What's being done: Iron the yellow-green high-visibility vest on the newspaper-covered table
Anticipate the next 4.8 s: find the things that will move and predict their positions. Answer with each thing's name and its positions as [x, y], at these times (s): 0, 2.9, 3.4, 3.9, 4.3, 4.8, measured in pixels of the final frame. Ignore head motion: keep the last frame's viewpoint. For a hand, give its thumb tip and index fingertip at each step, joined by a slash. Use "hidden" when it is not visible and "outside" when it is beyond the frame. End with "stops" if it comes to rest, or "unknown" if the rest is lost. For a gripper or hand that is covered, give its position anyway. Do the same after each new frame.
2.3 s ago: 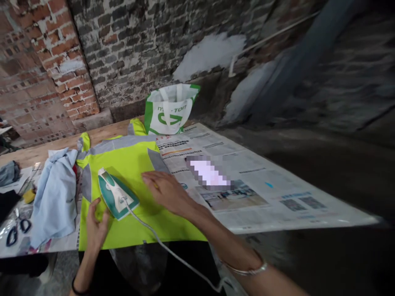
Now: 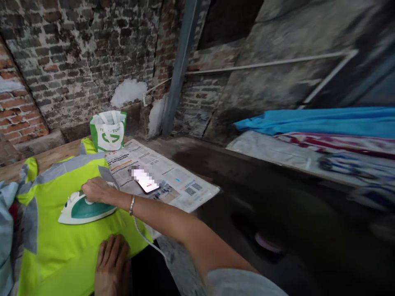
green and white steam iron: [88, 208] [80, 177] [86, 209] [68, 184] [86, 211] [84, 181]
right hand: [86, 196]/[85, 194] [80, 170]/[79, 167] [83, 199]/[82, 195] [65, 173]/[66, 175] [80, 199]/[81, 196] [83, 173]/[84, 171]

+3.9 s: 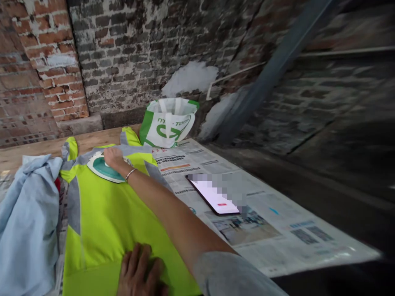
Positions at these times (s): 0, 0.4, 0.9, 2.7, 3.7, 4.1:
green and white steam iron: [109, 167] [127, 201] [126, 168] [129, 178] [113, 165] [131, 212]
left hand: [165, 281]/[160, 261] [157, 277]/[160, 261] [164, 281]/[160, 262] [163, 288]/[154, 264] [122, 284]/[124, 272] [122, 285]/[123, 272]
right hand: [108, 154]/[107, 156] [125, 188]/[124, 183] [128, 159]/[127, 156] [127, 171]/[127, 167] [113, 158]/[112, 154] [130, 203]/[130, 199]

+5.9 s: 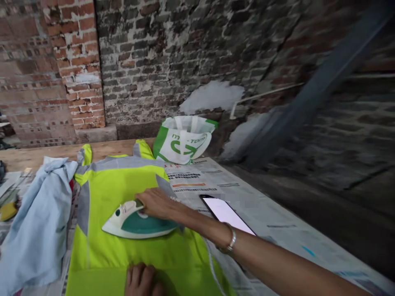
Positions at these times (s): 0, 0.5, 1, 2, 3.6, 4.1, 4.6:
green and white steam iron: [139, 221] [127, 181] [128, 191] [137, 170] [138, 200] [132, 204] [121, 177]
right hand: [141, 208]/[139, 206] [127, 170]/[126, 169] [128, 183]/[128, 178] [140, 163]/[139, 159] [138, 192]/[137, 190] [130, 192]/[129, 189] [121, 168]/[120, 166]

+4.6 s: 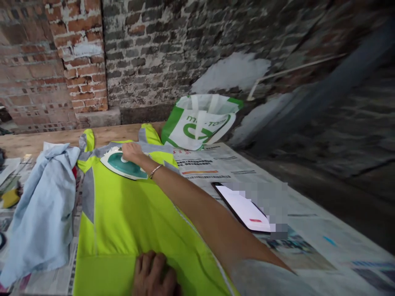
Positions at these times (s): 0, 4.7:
green and white steam iron: [125, 163] [145, 158]
left hand: [170, 278]/[175, 277] [149, 276]/[154, 268]
right hand: [125, 154]/[123, 151] [147, 151]/[146, 147]

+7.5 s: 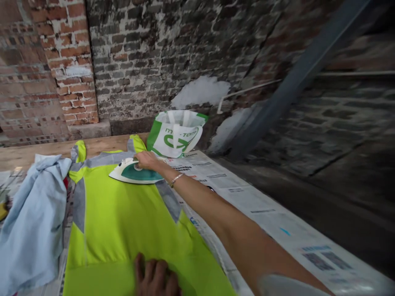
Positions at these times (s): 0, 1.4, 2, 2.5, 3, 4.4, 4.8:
green and white steam iron: [136, 172] [130, 175] [139, 209] [131, 166] [146, 197] [130, 162] [135, 167]
right hand: [138, 165]/[136, 162] [132, 167]/[131, 163] [143, 196]/[140, 191] [132, 157]/[132, 155] [146, 185]/[144, 182] [131, 156]/[130, 152] [137, 160]/[136, 156]

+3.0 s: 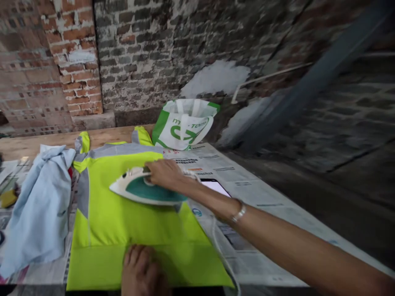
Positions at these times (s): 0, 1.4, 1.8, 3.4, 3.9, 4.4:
green and white steam iron: [148, 187] [134, 153] [138, 158] [140, 173] [132, 172] [129, 166]
right hand: [148, 176]/[147, 173] [135, 148]/[134, 143] [141, 151]/[140, 147] [141, 164]/[140, 161] [133, 162]/[132, 160] [131, 159]/[131, 155]

